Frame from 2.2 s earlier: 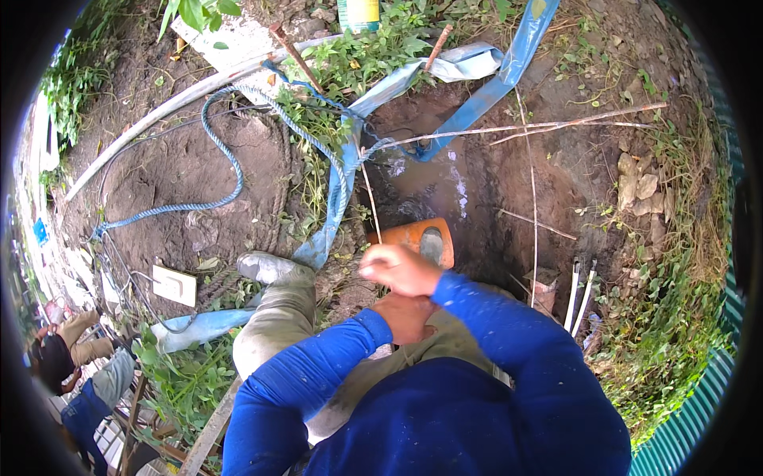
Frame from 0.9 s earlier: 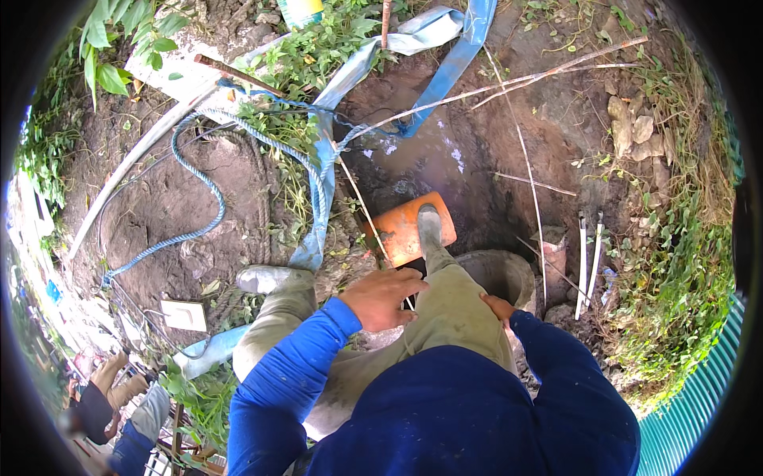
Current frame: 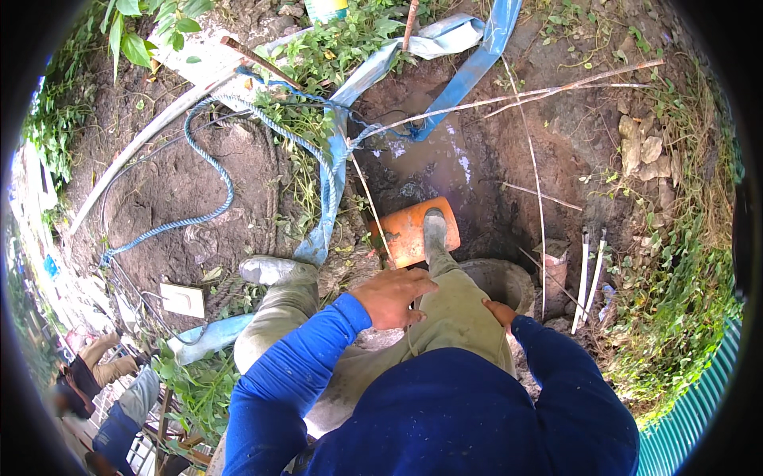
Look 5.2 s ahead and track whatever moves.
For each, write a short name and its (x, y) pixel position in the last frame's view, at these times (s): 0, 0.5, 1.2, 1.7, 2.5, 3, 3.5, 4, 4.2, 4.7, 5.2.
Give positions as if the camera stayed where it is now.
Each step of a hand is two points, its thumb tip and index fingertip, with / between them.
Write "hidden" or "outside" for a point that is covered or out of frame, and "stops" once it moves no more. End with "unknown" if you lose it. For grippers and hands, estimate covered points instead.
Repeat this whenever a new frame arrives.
left hand: (420, 320)/(436, 288) (419, 320)/(433, 289) (418, 322)/(434, 289) (421, 319)/(435, 289) (432, 318)/(446, 289) (432, 319)/(447, 289) (429, 321)/(444, 291) (427, 320)/(441, 291) (427, 317)/(442, 287) (380, 241)/(382, 212) (342, 234)/(372, 218)
right hand: (483, 298)/(476, 309) (481, 297)/(476, 309) (480, 297)/(476, 310) (476, 295)/(485, 299) (427, 354)/(413, 347) (438, 348)/(417, 341) (436, 353)/(420, 345) (427, 362)/(409, 351) (420, 367)/(405, 358) (411, 365)/(407, 350) (417, 344)/(422, 332)

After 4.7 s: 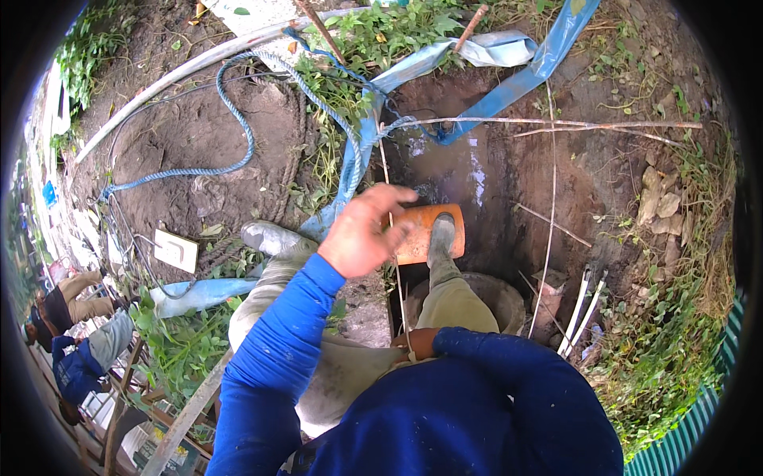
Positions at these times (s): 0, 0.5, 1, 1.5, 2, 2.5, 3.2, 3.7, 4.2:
left hand: (403, 230)/(411, 201) (379, 211)/(409, 203) (264, 474)/outside (304, 475)/outside (435, 327)/(438, 305) (277, 292)/(271, 276) (269, 308)/(251, 296) (270, 320)/(260, 310) (176, 426)/(178, 434)
right hand: (397, 363)/(394, 348) (406, 344)/(412, 332) (408, 347)/(413, 338) (408, 346)/(414, 337) (400, 338)/(402, 331) (456, 294)/(457, 289) (484, 296)/(483, 296) (496, 236)/(492, 231) (518, 223)/(513, 217)

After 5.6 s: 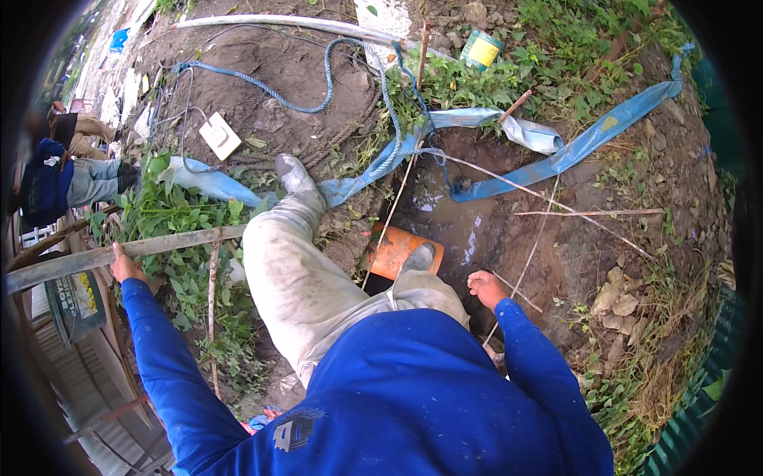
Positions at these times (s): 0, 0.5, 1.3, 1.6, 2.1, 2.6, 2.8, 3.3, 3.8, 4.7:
dark green plastic bucket: (75, 305) (75, 305) (75, 305) (75, 305) (75, 305) (75, 305) (75, 305) (76, 307) (91, 337) (335, 441)
left hand: (113, 239)/(116, 250) (113, 241)/(117, 248) (115, 238)/(122, 245) (124, 231)/(123, 243) (128, 233)/(124, 243) (140, 234)/(134, 237) (119, 266)/(114, 262) (67, 326)/(56, 329) (87, 374)/(78, 381) (337, 449)/(330, 460)
right hand: (467, 281)/(467, 281) (456, 292)/(456, 293) (463, 289)/(462, 287) (466, 285)/(464, 284) (447, 258)/(445, 260) (374, 230)/(375, 231) (247, 224)/(239, 204) (158, 235)/(152, 217) (148, 228)/(149, 190) (135, 205)/(139, 184)

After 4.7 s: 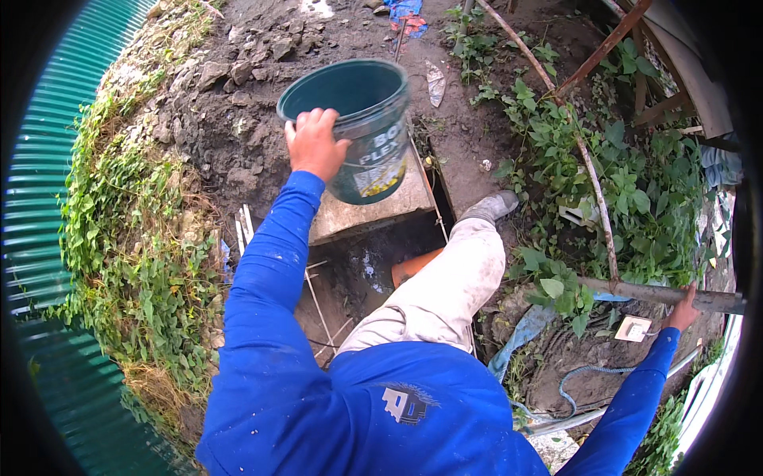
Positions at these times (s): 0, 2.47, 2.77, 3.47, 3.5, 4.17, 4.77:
dark green plastic bucket: (352, 129) (345, 165) (383, 158) (518, 235) (517, 238) (511, 256) (506, 250)
left hand: (346, 142)/(337, 119) (325, 164)/(317, 141) (372, 151)/(378, 130) (438, 199)/(455, 191) (424, 197)/(439, 189) (358, 222)/(371, 214) (353, 216)/(364, 209)

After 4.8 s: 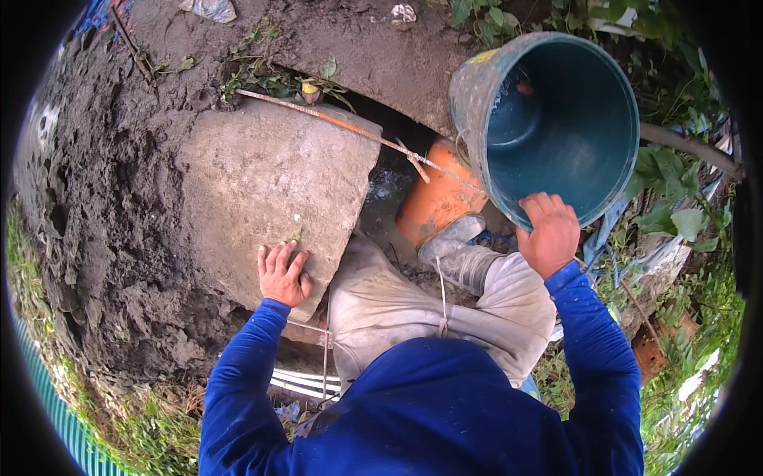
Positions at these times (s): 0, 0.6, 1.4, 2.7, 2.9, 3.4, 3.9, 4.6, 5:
dark green plastic bucket: (542, 129) (545, 137) (539, 147) (557, 137) (549, 142) (567, 168) (574, 298) (454, 245) (445, 230)
left hand: (304, 275)/(304, 253) (296, 273)/(296, 250) (299, 263)/(300, 242) (302, 255)/(294, 240) (307, 250)/(301, 234) (314, 232)/(294, 216) (323, 233)/(316, 219) (322, 234)/(320, 224) (402, 236)/(391, 201)
right hand: (522, 228)/(524, 207) (517, 223)/(531, 203) (520, 198)/(539, 180) (518, 180)/(534, 156) (515, 182)/(531, 167) (510, 206)/(522, 200) (531, 325)/(547, 326) (426, 293)/(434, 289) (407, 271)/(414, 268)

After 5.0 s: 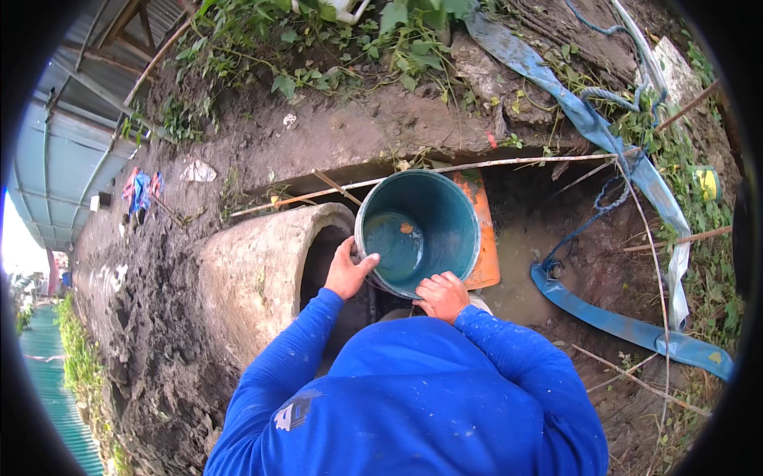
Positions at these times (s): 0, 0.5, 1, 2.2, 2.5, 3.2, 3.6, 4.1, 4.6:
dark green plastic bucket: (418, 234) (428, 243) (474, 235) (429, 241) (442, 229) (452, 217) (435, 214) (409, 221) (414, 212)
left hand: (374, 259)/(352, 238) (409, 247)/(383, 216) (446, 248)/(415, 203) (370, 255)/(356, 229) (382, 236)/(372, 209) (400, 211)/(392, 195) (376, 210)/(377, 198) (355, 217)/(355, 199) (366, 204)/(360, 196)
right hand: (417, 304)/(422, 296) (435, 262)/(438, 259) (449, 219)/(449, 222) (537, 176)/(540, 181) (504, 340)/(507, 342) (526, 308)/(527, 309) (586, 241)/(584, 242) (695, 177)/(696, 177) (701, 161)/(706, 161)

